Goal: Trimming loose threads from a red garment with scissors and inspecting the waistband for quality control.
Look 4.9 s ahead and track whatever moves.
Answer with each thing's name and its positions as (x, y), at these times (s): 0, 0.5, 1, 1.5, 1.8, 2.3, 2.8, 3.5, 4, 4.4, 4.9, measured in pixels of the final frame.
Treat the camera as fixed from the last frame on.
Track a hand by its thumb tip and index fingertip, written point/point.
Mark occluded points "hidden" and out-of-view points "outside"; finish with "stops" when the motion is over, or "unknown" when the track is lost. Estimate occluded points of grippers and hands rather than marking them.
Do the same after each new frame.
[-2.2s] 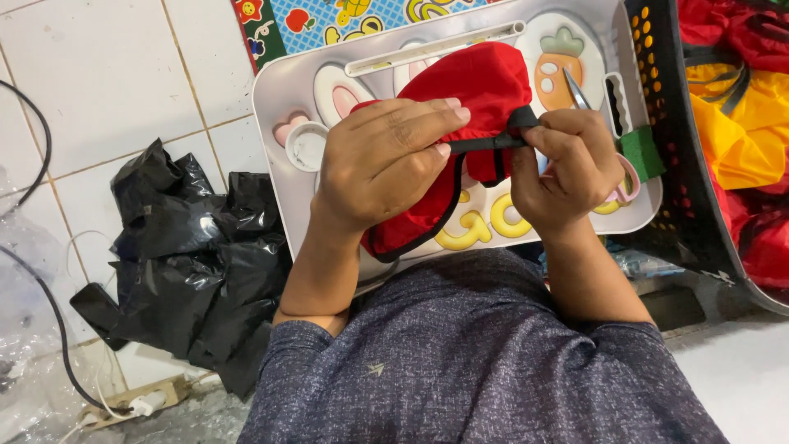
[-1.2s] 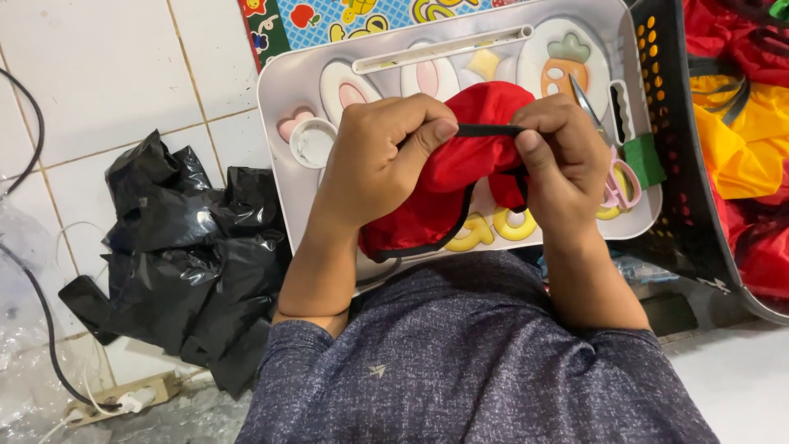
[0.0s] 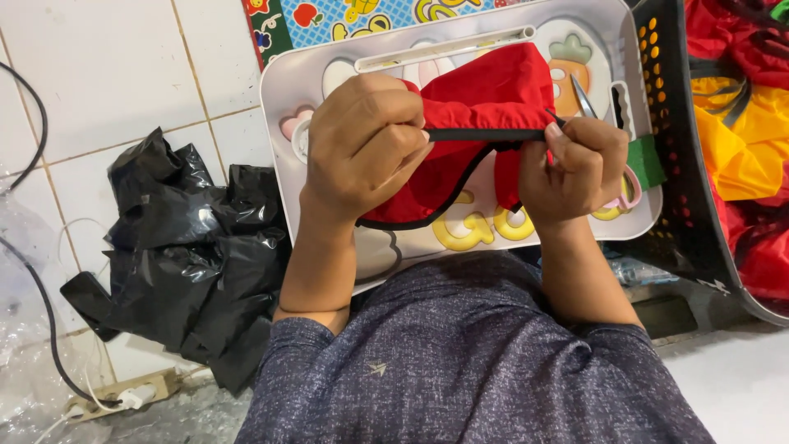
red garment with black trim: (459, 148) (451, 148) (437, 150) (453, 157) (450, 142) (465, 121) (482, 118) (491, 112) (481, 113) (480, 115) (473, 128)
left hand: (411, 102)/(405, 144) (436, 105)/(439, 121) (406, 103)/(404, 125) (455, 114)/(467, 105) (433, 97)/(431, 115) (411, 98)/(411, 135) (423, 102)/(430, 137) (450, 107)/(453, 135) (439, 107)/(446, 106) (444, 108)/(439, 135) (426, 98)/(427, 129)
right hand: (565, 124)/(553, 146) (530, 105)/(525, 105) (530, 86)/(527, 90) (499, 99)/(495, 105) (523, 112)/(508, 117) (550, 135)/(543, 142) (560, 131)/(563, 139) (524, 131)/(523, 132) (558, 128)/(552, 131) (556, 120)/(545, 127) (558, 111)/(546, 119)

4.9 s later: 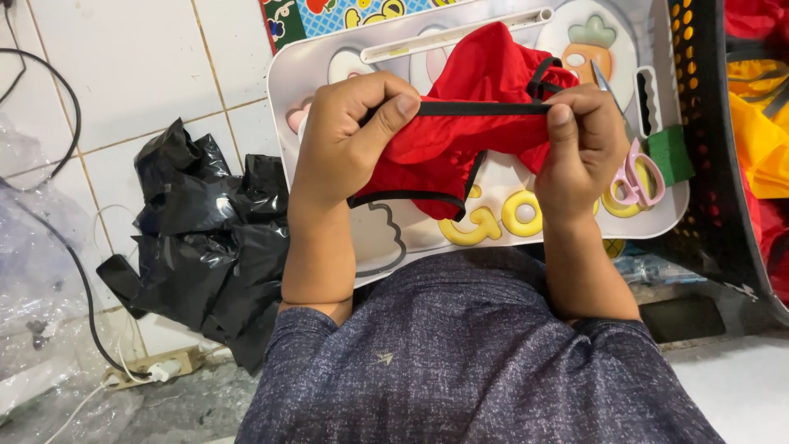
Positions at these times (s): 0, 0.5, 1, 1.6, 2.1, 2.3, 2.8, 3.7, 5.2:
red garment with black trim: (469, 123) (485, 101) (470, 104) (477, 103) (451, 109) (441, 109) (415, 125) (452, 116) (449, 118)
left hand: (413, 94)/(418, 126) (468, 121)/(471, 120) (405, 95)/(395, 140) (417, 94)/(418, 125) (398, 105)/(410, 106) (353, 104)/(367, 135) (338, 93)/(355, 108) (429, 122)/(437, 127) (406, 122)/(424, 161)
right hand: (563, 104)/(552, 112) (483, 132)/(504, 115) (554, 114)/(551, 135) (530, 126)/(542, 141) (524, 117)/(520, 110) (520, 111)/(511, 116) (488, 76)/(485, 71) (517, 120)/(511, 135) (501, 141)/(496, 145)

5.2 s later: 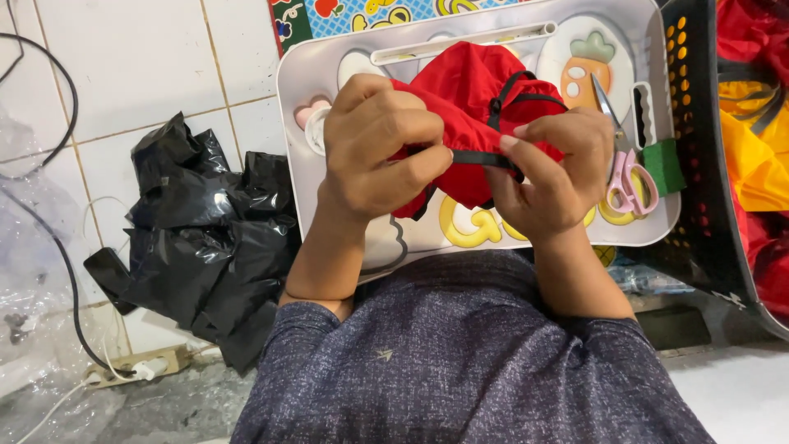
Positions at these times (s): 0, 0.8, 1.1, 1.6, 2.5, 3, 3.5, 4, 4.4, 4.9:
red garment with black trim: (466, 117) (470, 120) (474, 132) (471, 128) (488, 122) (481, 121) (484, 121) (483, 131) stops
left hand: (428, 117)/(442, 155) (460, 110)/(454, 112) (449, 113)/(455, 129) (424, 95)/(419, 135) (469, 122)/(477, 124) (419, 102)/(432, 137) (418, 102)/(430, 136) (444, 97)/(456, 97) (419, 92)/(422, 118) (430, 100)/(431, 119)
right hand: (512, 143)/(507, 145) (505, 139)/(520, 136) (550, 118)/(540, 129) (560, 110)/(552, 124) (499, 132)/(520, 113) (565, 122)/(549, 130) (578, 131)/(560, 149) (557, 101)/(586, 98) (565, 100)/(560, 118) (556, 106)/(547, 113)

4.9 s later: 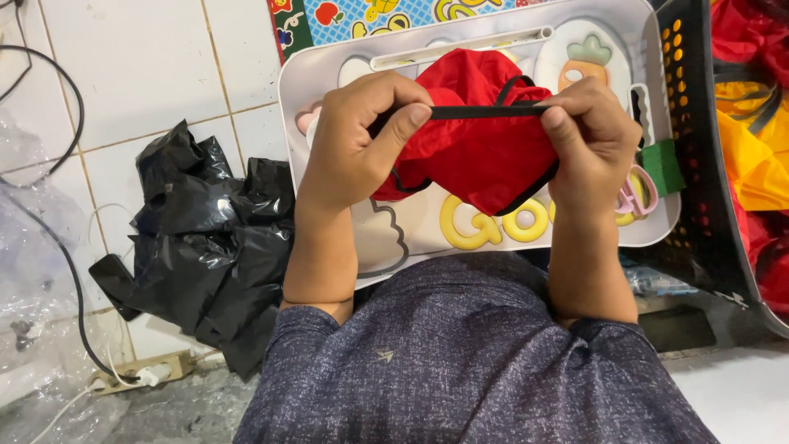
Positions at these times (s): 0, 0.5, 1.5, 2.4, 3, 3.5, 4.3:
red garment with black trim: (475, 133) (477, 143) (465, 119) (463, 132) (459, 142) (463, 145) (468, 151)
left hand: (426, 103)/(428, 122) (466, 117)/(479, 120) (389, 107)/(402, 129) (465, 134)/(452, 142) (452, 111)/(450, 108) (422, 99)/(421, 134) (477, 121)/(495, 124)
right hand: (551, 108)/(543, 115) (507, 114)/(501, 109) (570, 112)/(561, 125) (532, 132)/(513, 138) (534, 119)/(533, 120) (555, 116)/(551, 133) (515, 120)/(522, 121)

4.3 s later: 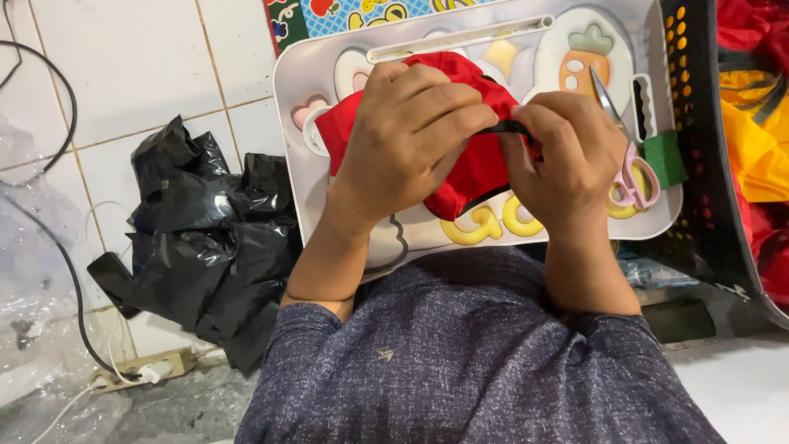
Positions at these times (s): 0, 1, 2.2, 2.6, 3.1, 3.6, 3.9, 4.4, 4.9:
red garment with black trim: (466, 146) (455, 108) (456, 131) (460, 140) (464, 98) (452, 116) (458, 142) (459, 152) (453, 152)
left hand: (475, 115)/(493, 118) (384, 89)/(378, 124) (428, 119)/(428, 122) (465, 109)/(484, 116) (412, 85)/(424, 102) (371, 73)/(373, 86) (422, 94)/(427, 93) (397, 92)/(380, 131) (433, 112)/(437, 128)
right hand: (514, 113)/(521, 114) (605, 118)/(592, 130) (564, 104)/(559, 120) (519, 133)/(528, 122) (607, 116)/(592, 132) (621, 111)/(609, 138) (555, 117)/(555, 108) (589, 98)/(584, 114) (540, 109)/(533, 112)

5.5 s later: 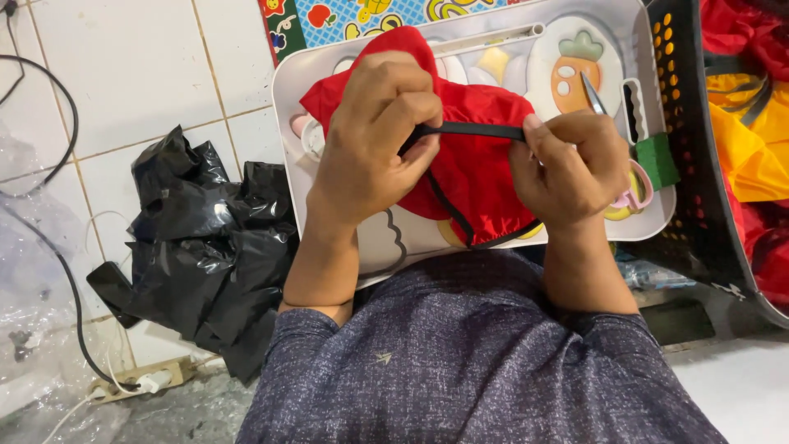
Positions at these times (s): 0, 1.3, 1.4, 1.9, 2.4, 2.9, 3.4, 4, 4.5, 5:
red garment with black trim: (456, 146) (443, 134) (442, 135) (452, 148) (458, 150) (466, 156) (458, 158) (467, 175) (458, 173) (467, 171)
left hand: (416, 113)/(428, 123) (414, 96)/(418, 92) (426, 97)/(418, 100) (404, 99)/(376, 141) (434, 108)/(437, 128) (455, 132)/(460, 133) (446, 117)/(443, 149) (461, 157)/(473, 150) (471, 146)/(462, 151) (472, 129)/(474, 136)
right hand: (542, 121)/(533, 123) (571, 119)/(560, 104) (541, 118)/(536, 110) (570, 100)/(564, 117) (528, 119)/(529, 93) (503, 122)/(501, 127) (508, 122)/(506, 128) (515, 111)/(509, 119) (481, 120)/(476, 135) (492, 124)/(492, 123)

